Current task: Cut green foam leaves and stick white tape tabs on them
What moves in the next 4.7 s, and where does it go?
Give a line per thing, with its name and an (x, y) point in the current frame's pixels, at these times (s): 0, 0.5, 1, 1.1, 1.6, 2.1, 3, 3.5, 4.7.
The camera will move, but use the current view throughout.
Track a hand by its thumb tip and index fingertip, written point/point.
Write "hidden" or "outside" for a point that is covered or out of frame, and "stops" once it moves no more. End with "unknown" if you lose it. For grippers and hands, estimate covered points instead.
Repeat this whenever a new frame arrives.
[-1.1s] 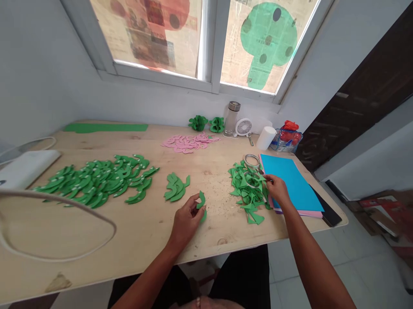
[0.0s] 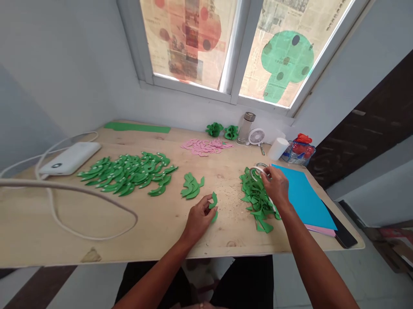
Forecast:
white tape roll: (258, 174) (265, 172) (250, 187) (245, 192) (227, 202) (219, 202) (221, 206) (219, 212) (211, 223)
left hand: (216, 208)/(216, 199) (215, 204)/(218, 193) (212, 205)/(217, 195) (212, 204)/(216, 196) (211, 204)/(213, 201) (213, 210)/(212, 205) (214, 218)/(217, 212) (212, 221)/(212, 224) (219, 237)/(217, 211)
right hand: (263, 172)/(264, 174) (268, 171)/(269, 173) (261, 183)/(262, 185) (256, 188)/(257, 189) (239, 196)/(241, 195) (240, 199)/(232, 200) (219, 220)/(216, 217) (216, 225)/(214, 222) (221, 221)/(216, 220)

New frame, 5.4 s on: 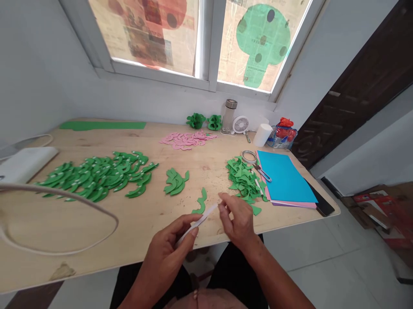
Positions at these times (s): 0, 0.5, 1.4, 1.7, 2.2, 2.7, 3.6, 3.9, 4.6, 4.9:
white tape roll: (190, 232) (196, 233) (185, 229) (183, 227) (183, 226) (184, 227) (182, 230) (182, 227) (185, 227) (186, 227)
blue-handled thread snips: (263, 173) (261, 170) (261, 194) (220, 214) (209, 218) (209, 215) (209, 214) (211, 220) stops
left hand: (200, 228)/(203, 219) (196, 228)/(198, 223) (187, 219)/(190, 218) (185, 219)/(190, 218) (186, 223)/(192, 219) (188, 224)/(192, 219) (183, 224)/(187, 220) (181, 220)/(185, 215) (182, 223)/(185, 221) (183, 224)/(186, 221)
right hand: (223, 205)/(219, 195) (261, 173)/(264, 171) (256, 187)/(256, 183) (223, 211)/(215, 218) (213, 215)/(203, 221) (213, 216)/(203, 222) (211, 220)/(205, 219) (208, 226)/(204, 221) stops

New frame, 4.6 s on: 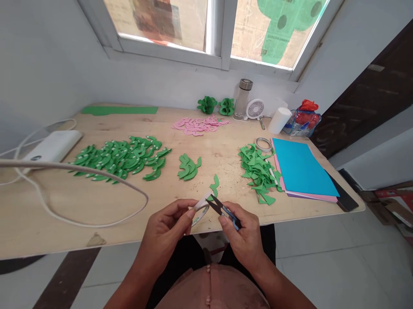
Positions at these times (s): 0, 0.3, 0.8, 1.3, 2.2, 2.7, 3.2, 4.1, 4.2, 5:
white tape roll: (199, 214) (200, 214) (200, 215) (201, 216) (200, 218) (200, 218) (200, 217) (198, 218) (199, 219) (207, 219)
left hand: (197, 210)/(199, 207) (198, 210)/(199, 207) (198, 212)/(202, 207) (198, 213)/(201, 209) (199, 215)/(201, 210) (199, 214)/(201, 211) (200, 213)/(201, 211) (196, 212)/(198, 209) (196, 211)/(198, 208) (204, 213)/(208, 209)
right hand: (221, 218)/(217, 209) (222, 217)/(216, 209) (223, 217)/(216, 212) (224, 216)/(217, 214) (225, 214)/(213, 220) (223, 218)/(214, 216) (222, 217)/(216, 215) (226, 212)/(220, 209) (226, 212)/(219, 209) (221, 217)/(214, 210)

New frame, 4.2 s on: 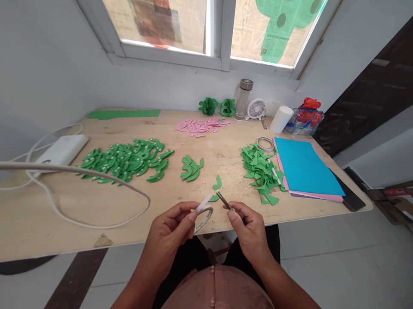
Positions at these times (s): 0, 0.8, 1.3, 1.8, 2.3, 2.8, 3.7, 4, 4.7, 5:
blue-handled thread snips: (229, 207) (228, 212) (228, 212) (229, 212) (229, 212) (227, 214) (225, 215) stops
left hand: (199, 212)/(201, 208) (207, 213)/(211, 209) (208, 214)/(212, 208) (208, 214)/(212, 209) (204, 214)/(207, 211) (205, 214)/(207, 212) (203, 213)/(204, 214) (204, 214)/(206, 216) (200, 216)/(201, 217) (202, 217)/(203, 217)
right hand: (229, 212)/(222, 209) (224, 217)/(217, 210) (225, 216)/(217, 211) (225, 216)/(217, 211) (225, 218)/(221, 210) (222, 220)/(217, 212) (220, 222)/(215, 213) (219, 224)/(214, 216) stops

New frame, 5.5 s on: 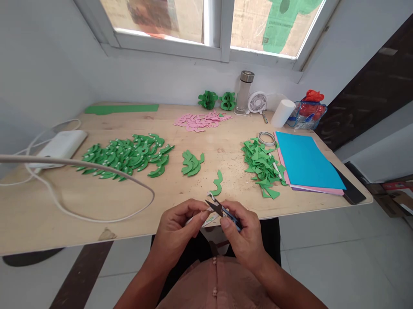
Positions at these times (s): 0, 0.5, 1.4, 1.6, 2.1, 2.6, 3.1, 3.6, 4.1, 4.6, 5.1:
white tape roll: (209, 216) (209, 216) (209, 216) (210, 217) (215, 182) (231, 155) (239, 154) stops
blue-handled thread snips: (225, 213) (224, 212) (226, 210) (227, 209) (259, 209) (282, 211) (279, 210) (245, 206) (228, 215) stops
left hand: (207, 212)/(209, 215) (207, 210)/(208, 214) (208, 209)/(209, 213) (208, 210)/(209, 213) (216, 186)/(218, 180) (244, 163)/(245, 154) (250, 162)/(253, 150) (207, 189)/(208, 188) (206, 197)/(210, 204) (210, 202)/(210, 208) (209, 203)/(209, 207)
right hand: (221, 220)/(215, 211) (220, 219)/(213, 211) (221, 216)/(217, 207) (223, 215)/(219, 205) (254, 214)/(252, 204) (280, 217)/(277, 207) (275, 214)/(272, 204) (242, 212)/(239, 205) (226, 222)/(222, 211) stops

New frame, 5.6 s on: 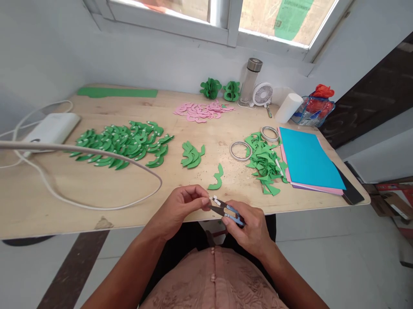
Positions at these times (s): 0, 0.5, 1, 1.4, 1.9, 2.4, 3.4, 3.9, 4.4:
blue-handled thread snips: (228, 211) (228, 211) (232, 209) (242, 204) (243, 203) (241, 204) (240, 204) (240, 206) (231, 209)
small white tape tab: (211, 198) (212, 198) (211, 192) (221, 165) stops
left hand: (211, 199)/(209, 203) (213, 199)/(209, 203) (212, 193)/(209, 197) (219, 170)/(219, 170) (218, 170)/(218, 170) (218, 170)/(219, 173) (217, 173)/(220, 167) (211, 170)/(216, 163) (215, 191)/(215, 198)
right hand: (225, 220)/(223, 208) (226, 220)/(223, 209) (231, 215)/(228, 204) (240, 210)/(238, 201) (242, 209)/(239, 201) (240, 211)/(237, 202) (238, 210)/(236, 202) (237, 213)/(235, 204) (229, 216)/(228, 205)

